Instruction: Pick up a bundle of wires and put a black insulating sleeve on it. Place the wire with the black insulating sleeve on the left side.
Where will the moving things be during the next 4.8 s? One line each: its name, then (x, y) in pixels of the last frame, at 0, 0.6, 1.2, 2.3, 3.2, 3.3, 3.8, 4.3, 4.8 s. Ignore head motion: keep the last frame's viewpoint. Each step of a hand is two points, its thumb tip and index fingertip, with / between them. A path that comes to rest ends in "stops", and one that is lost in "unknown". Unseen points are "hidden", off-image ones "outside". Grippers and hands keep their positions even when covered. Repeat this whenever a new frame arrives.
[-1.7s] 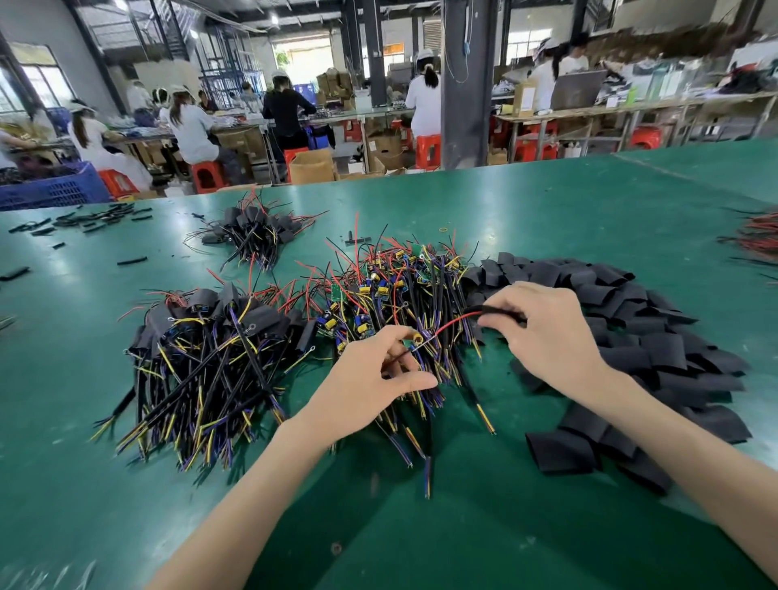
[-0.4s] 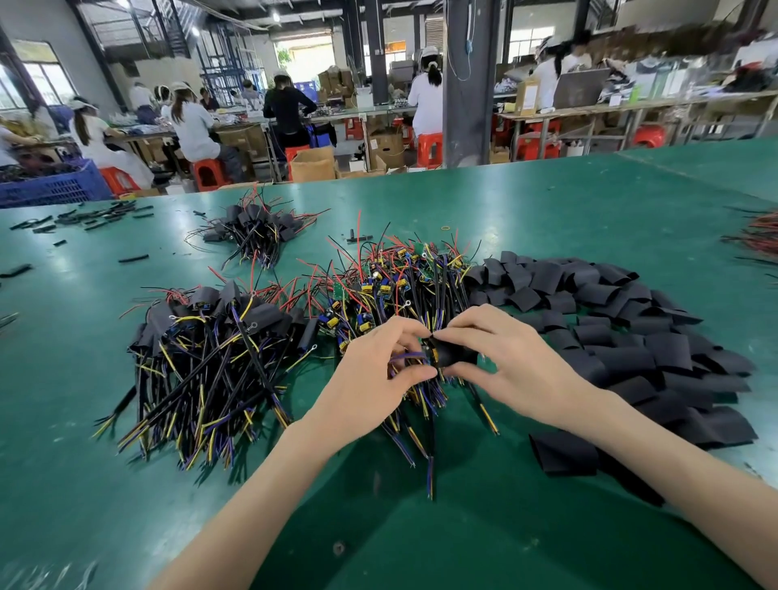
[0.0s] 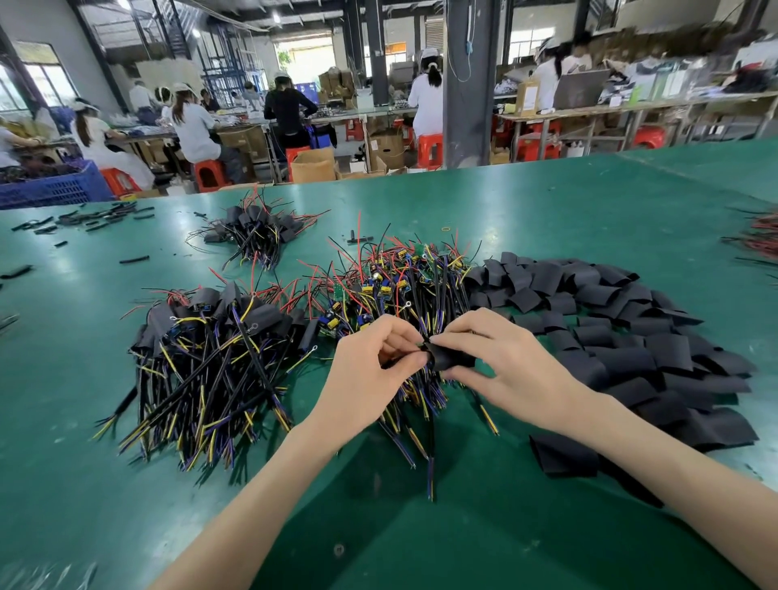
wire bundle with circuit board: hidden hidden (410, 338) hidden (344, 190) (368, 257) (384, 304) (387, 308) (410, 324)
left hand: (422, 356)/(422, 343) (409, 349)/(413, 347) (243, 325)/(231, 308) (420, 321)/(395, 327) (339, 191)/(344, 186) (364, 253)/(361, 258) (377, 304)/(378, 308) (380, 308)/(383, 311) (410, 331)/(414, 316)
right hand: (443, 371)/(434, 340) (438, 362)/(432, 319) (571, 327)/(566, 312) (488, 318)/(480, 320) (483, 329)/(485, 297) (480, 332)/(484, 300) (472, 345)/(474, 311) (461, 347)/(469, 312) (464, 349)/(464, 315)

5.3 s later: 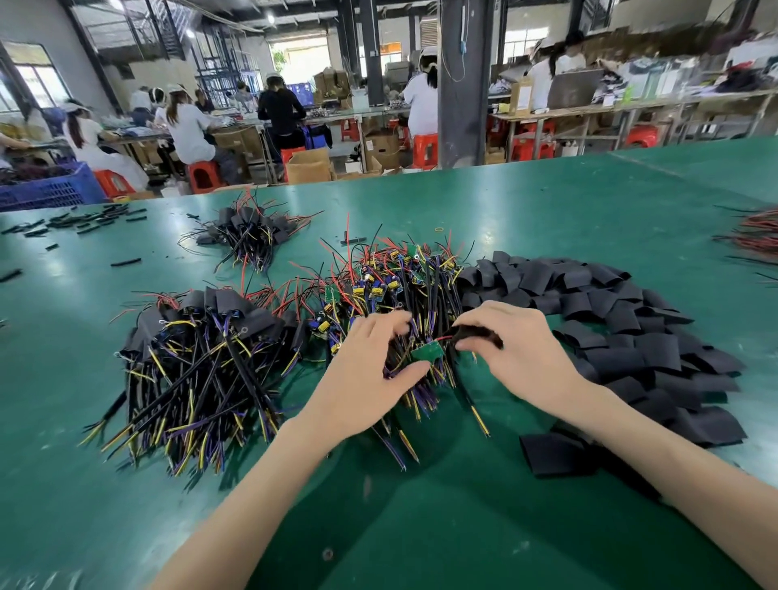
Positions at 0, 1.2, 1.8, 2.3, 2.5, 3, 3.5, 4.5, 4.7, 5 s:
wire bundle with circuit board: (427, 352) (423, 342) (423, 354) (423, 364) (419, 361) (424, 364) (419, 355) (265, 263) hidden hidden
black insulating sleeve: (479, 335) (452, 338) (452, 351) (452, 360) (442, 357) (443, 364) (436, 361) (282, 252) hidden hidden
left hand: (422, 361)/(415, 314) (410, 343)/(415, 354) (416, 355)/(412, 362) (415, 363)/(410, 366) (416, 360)/(411, 368) (419, 368)/(416, 375) (423, 363)/(414, 357) (253, 282)/(261, 246) (235, 339)/(225, 306) (322, 300)/(317, 272)
right hand: (459, 343)/(455, 331) (449, 353)/(437, 317) (447, 366)/(430, 332) (444, 375)/(423, 343) (441, 375)/(421, 340) (437, 376)/(418, 340) (438, 373)/(425, 336) (491, 321)/(494, 287) (514, 327)/(519, 307) (501, 333)/(497, 318)

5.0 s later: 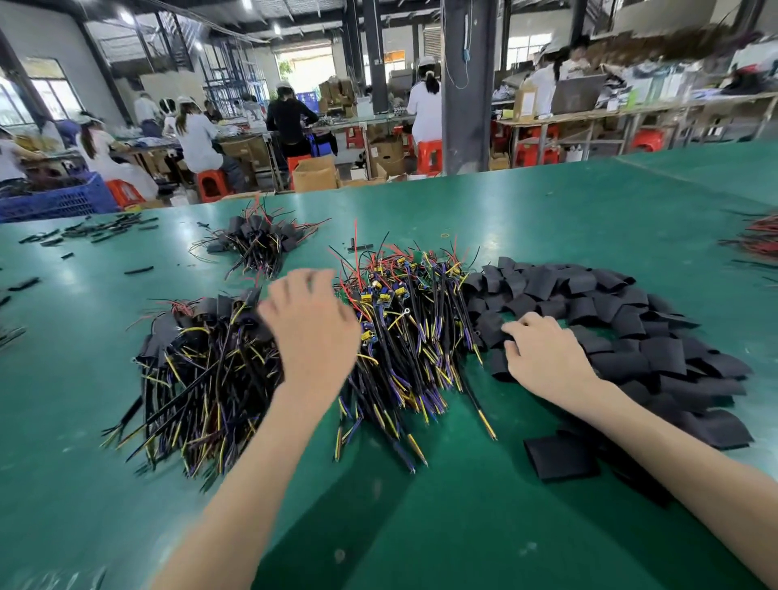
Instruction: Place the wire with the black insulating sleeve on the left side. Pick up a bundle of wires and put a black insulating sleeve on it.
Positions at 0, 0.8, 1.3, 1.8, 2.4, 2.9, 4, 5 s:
wire bundle with circuit board: hidden hidden (386, 235) (379, 283) (400, 333) (406, 334) (427, 357) (434, 347)
black insulating sleeve: hidden hidden hidden hidden (493, 324) (487, 323) (452, 357) (459, 345)
left hand: (332, 307)/(327, 279) (438, 261)/(430, 269) (382, 217)/(387, 198) (374, 282)/(380, 279) (397, 333)/(405, 331) (404, 335)/(413, 334) (436, 365)/(434, 342) (421, 341)/(425, 355)
right hand: (507, 338)/(503, 323) (504, 338)/(503, 316) (498, 337)/(506, 314) (511, 326)/(523, 324) (474, 341)/(501, 318) (469, 341)/(474, 311) (449, 360)/(445, 356) (448, 365)/(446, 324)

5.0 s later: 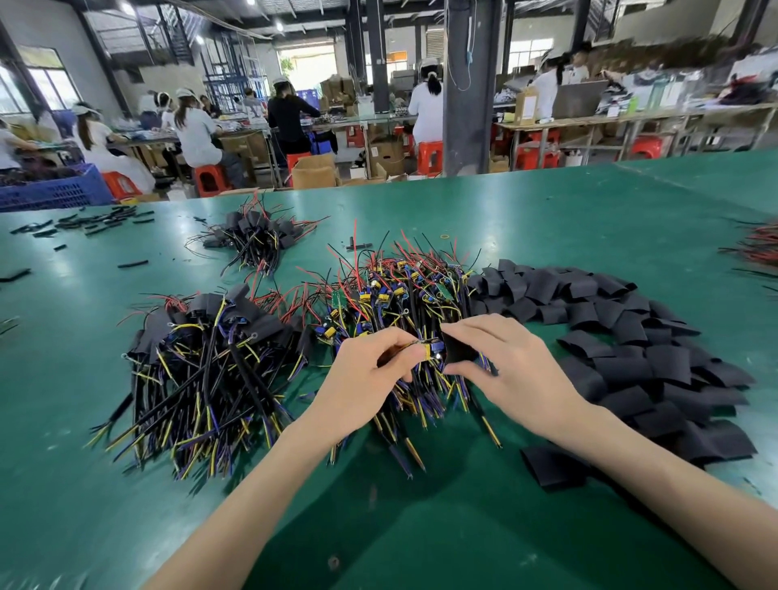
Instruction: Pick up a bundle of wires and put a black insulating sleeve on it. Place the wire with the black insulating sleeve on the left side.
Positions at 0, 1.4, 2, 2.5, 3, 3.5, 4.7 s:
wire bundle with circuit board: (434, 349) (427, 362) (428, 364) (424, 361) (236, 285) hidden hidden
black insulating sleeve: (459, 348) (450, 367) (450, 370) (446, 367) (247, 272) hidden hidden
left hand: (421, 344)/(425, 358) (428, 358)/(424, 374) (426, 371)/(426, 376) (424, 367)/(427, 370) (225, 307)/(226, 278) (380, 266)/(382, 253) (358, 137)/(387, 128)
right hand: (448, 369)/(446, 326) (437, 383)/(435, 348) (433, 386)/(430, 353) (433, 380)/(431, 351) (528, 320)/(533, 293) (551, 339)/(557, 330) (538, 333)/(547, 322)

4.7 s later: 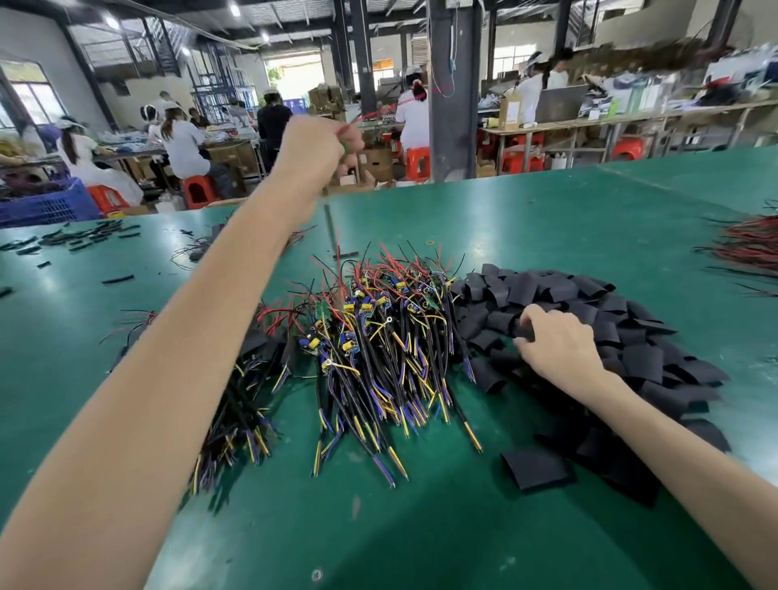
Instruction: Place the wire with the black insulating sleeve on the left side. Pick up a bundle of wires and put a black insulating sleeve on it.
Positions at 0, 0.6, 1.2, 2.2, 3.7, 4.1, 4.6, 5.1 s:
wire bundle with circuit board: (327, 189) (351, 325) (363, 339) (398, 366) (400, 358) (403, 364) stops
black insulating sleeve: (524, 327) (505, 320) (471, 339) (453, 359) (434, 359) (437, 364) (429, 372) (431, 365)
left hand: (332, 151)/(360, 142) (349, 328)/(343, 339) (359, 341)/(362, 348) (400, 374)/(399, 326) (389, 360)/(397, 370) (392, 366)/(393, 375) (397, 373)/(395, 384) (393, 368)/(406, 369)
right hand: (520, 337)/(528, 325) (498, 333)/(505, 304) (463, 352)/(454, 322) (452, 368)/(435, 354) (443, 374)/(424, 337) (443, 379)/(422, 345) (438, 387)/(414, 354) (437, 377)/(416, 346)

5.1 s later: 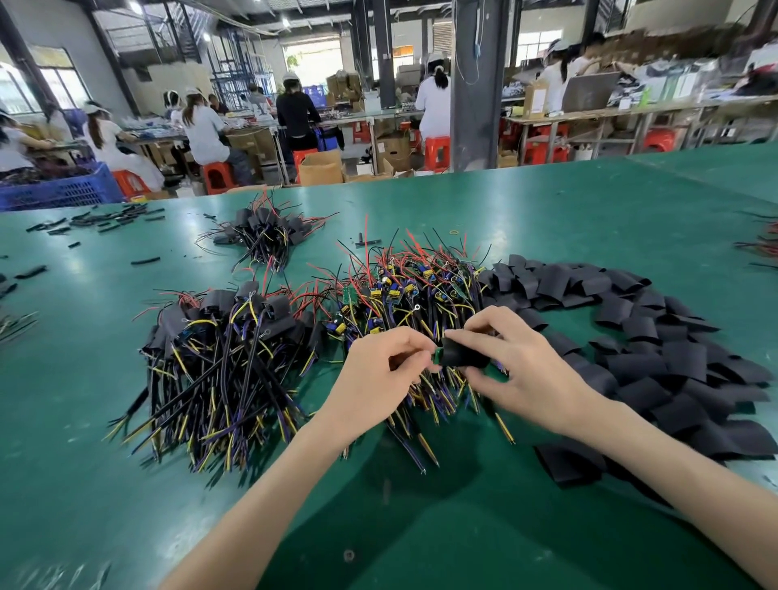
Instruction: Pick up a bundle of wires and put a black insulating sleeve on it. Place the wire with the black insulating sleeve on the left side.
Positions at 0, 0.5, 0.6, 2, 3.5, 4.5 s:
wire bundle with circuit board: hidden hidden hidden hidden (383, 250) (431, 289)
left hand: (425, 354)/(438, 355) (422, 361)/(434, 362) (421, 366)/(432, 369) (229, 292)/(236, 278) (385, 216)/(392, 212) (445, 305)/(401, 278)
right hand: (468, 365)/(447, 333) (464, 377)/(443, 343) (462, 381)/(439, 347) (507, 334)/(509, 298) (575, 303)/(534, 273) (442, 343)/(451, 336)

